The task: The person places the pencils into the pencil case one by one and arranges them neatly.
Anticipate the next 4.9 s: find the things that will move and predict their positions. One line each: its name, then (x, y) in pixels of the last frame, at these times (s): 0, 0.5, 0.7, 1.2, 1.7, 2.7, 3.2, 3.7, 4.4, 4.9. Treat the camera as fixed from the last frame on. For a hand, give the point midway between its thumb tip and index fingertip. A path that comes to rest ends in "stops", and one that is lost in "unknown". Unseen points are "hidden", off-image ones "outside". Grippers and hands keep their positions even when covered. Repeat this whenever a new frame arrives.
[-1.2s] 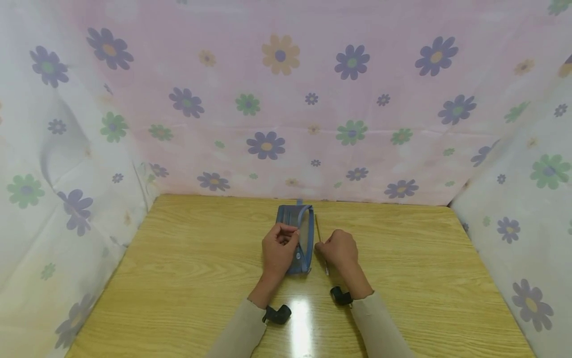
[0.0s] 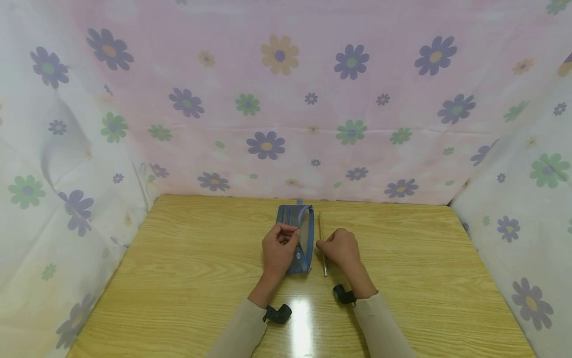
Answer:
yellow pencil: (323, 245) (322, 244) (321, 244) (318, 243) (315, 241) (309, 238) (307, 238) (304, 238) hidden hidden
right hand: (317, 250) (316, 248) (315, 247) (312, 246) (310, 245) (303, 239) (301, 239) (301, 239) (305, 238) (319, 239)

